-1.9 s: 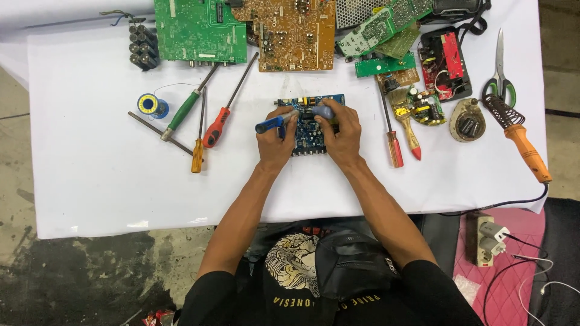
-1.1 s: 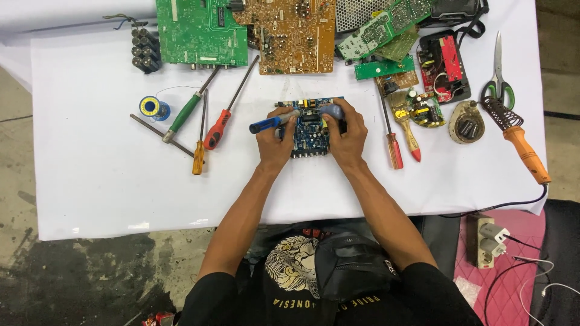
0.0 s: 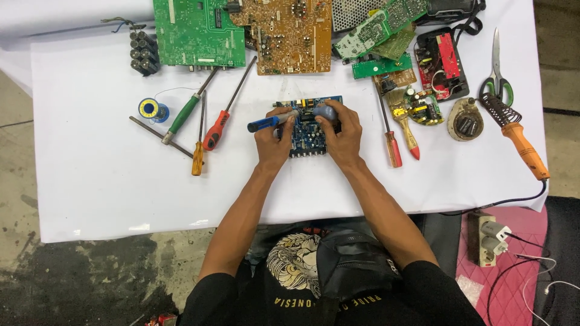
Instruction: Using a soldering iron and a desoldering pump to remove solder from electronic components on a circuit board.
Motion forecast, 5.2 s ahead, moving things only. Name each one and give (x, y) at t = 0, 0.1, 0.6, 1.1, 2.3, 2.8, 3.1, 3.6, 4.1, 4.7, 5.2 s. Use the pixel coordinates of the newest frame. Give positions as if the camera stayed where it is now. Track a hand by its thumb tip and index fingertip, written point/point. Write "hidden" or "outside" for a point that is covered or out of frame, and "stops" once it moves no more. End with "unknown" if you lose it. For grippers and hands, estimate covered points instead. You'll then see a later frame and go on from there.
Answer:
blue and grey desoldering pump: (272, 120) (273, 121) (270, 121) (270, 120) (272, 123) (273, 125) (296, 109) stops
stubby blue screwdriver: (323, 112) (324, 112) (326, 111) (328, 111) (327, 114) (355, 105) (359, 104) (359, 104) (358, 104) (353, 105) (351, 105)
left hand: (292, 116)/(288, 108) (293, 117)/(290, 108) (289, 115)/(286, 107) (289, 115)/(286, 108) (293, 115)/(288, 108) (295, 119)/(293, 113) (320, 110)/(319, 102) (313, 109)/(312, 101) stops
right hand: (317, 117)/(326, 103) (320, 116)/(330, 102) (322, 116)/(331, 101) (326, 115)/(334, 100) (323, 118)/(329, 101) (350, 108)/(362, 91) (357, 104)/(368, 90) (354, 105)/(366, 91) (353, 105)/(364, 92) (347, 106)/(360, 93) (344, 107)/(357, 93)

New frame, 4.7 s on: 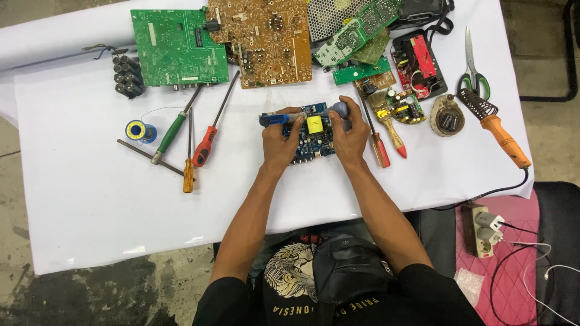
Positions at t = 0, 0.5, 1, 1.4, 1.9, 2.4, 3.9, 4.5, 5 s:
right hand: (331, 111)/(342, 98) (328, 113)/(339, 98) (324, 116)/(333, 100) (326, 114)/(335, 99) (322, 118)/(330, 102) (325, 116)/(332, 103) (326, 116)/(335, 101) (335, 116)/(342, 100) (339, 119)/(347, 103)

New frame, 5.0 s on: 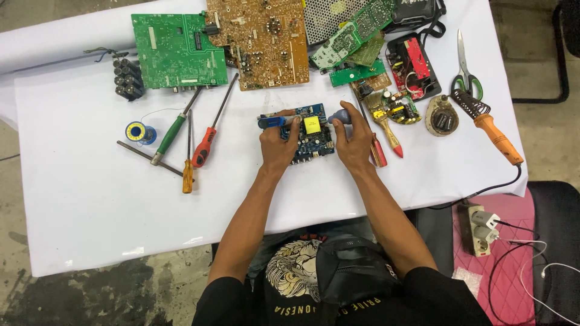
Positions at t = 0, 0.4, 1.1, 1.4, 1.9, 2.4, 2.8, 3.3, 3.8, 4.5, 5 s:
blue and grey desoldering pump: (279, 120) (255, 130) (260, 143) (252, 146) (255, 145) (255, 144) (256, 145) (250, 145) stops
stubby blue screwdriver: (339, 117) (326, 129) (305, 130) (296, 132) (296, 133) (296, 132) (297, 132) (288, 126) (289, 125) (292, 122) (295, 120)
left hand: (296, 120)/(292, 112) (278, 125)/(275, 117) (278, 141)/(274, 136) (270, 139)/(268, 133) (271, 139)/(268, 136) (273, 138)/(269, 135) (272, 138)/(268, 135) (269, 138)/(265, 136) (267, 132)/(263, 126) stops
right hand: (335, 119)/(342, 103) (323, 133)/(331, 115) (301, 135)/(305, 117) (293, 137)/(294, 119) (293, 139)/(295, 123) (293, 138)/(295, 121) (293, 138)/(295, 121) (284, 132)/(283, 113) (286, 130)/(288, 113) (288, 127)/(291, 112) (290, 125)/(293, 110)

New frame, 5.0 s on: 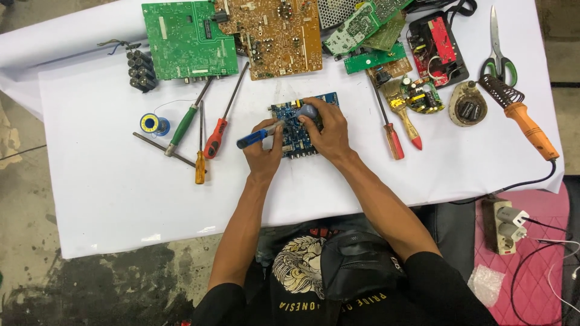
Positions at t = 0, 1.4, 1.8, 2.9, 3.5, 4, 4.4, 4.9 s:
stubby blue screwdriver: (306, 111) (307, 111) (311, 109) (321, 104) stops
right hand: (301, 117)/(305, 100) (301, 118)/(306, 101) (305, 114)/(310, 96) (316, 109)/(323, 92) (317, 107)/(325, 92) (316, 109)/(324, 94) (316, 109)/(325, 96) (319, 110)/(329, 95)

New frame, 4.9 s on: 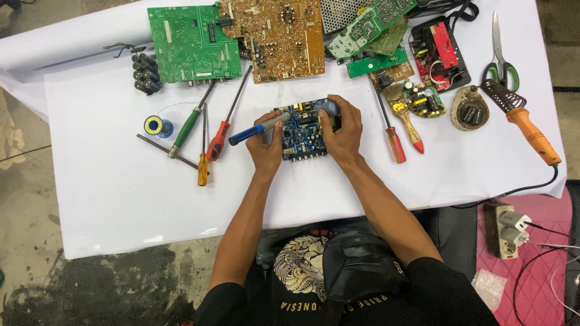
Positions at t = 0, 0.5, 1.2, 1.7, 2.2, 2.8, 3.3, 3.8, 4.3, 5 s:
stubby blue screwdriver: (327, 109) (325, 109) (326, 108) (326, 108) (329, 108) (328, 109) (328, 108) (321, 110) (327, 112) (353, 140)
right hand: (321, 113)/(331, 98) (321, 114)/(329, 97) (320, 111)/(330, 96) (319, 112)/(329, 96) (323, 111)/(333, 97) (323, 111)/(331, 97) (324, 111)/(330, 95) (316, 115)/(325, 99) (320, 117)/(330, 101) (348, 147)/(353, 138)

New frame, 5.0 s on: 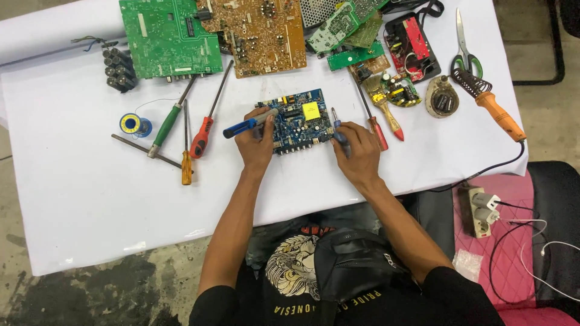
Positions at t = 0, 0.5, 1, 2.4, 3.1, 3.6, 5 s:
stubby blue screwdriver: (339, 130) (337, 128) (337, 128) (337, 128) (339, 107) (310, 107) (313, 107)
right hand: (334, 138)/(338, 129) (351, 317)/outside (326, 287)/(299, 288) (329, 150)/(321, 133) (338, 110)/(337, 100) (305, 111)/(308, 100) (306, 110)/(312, 98)

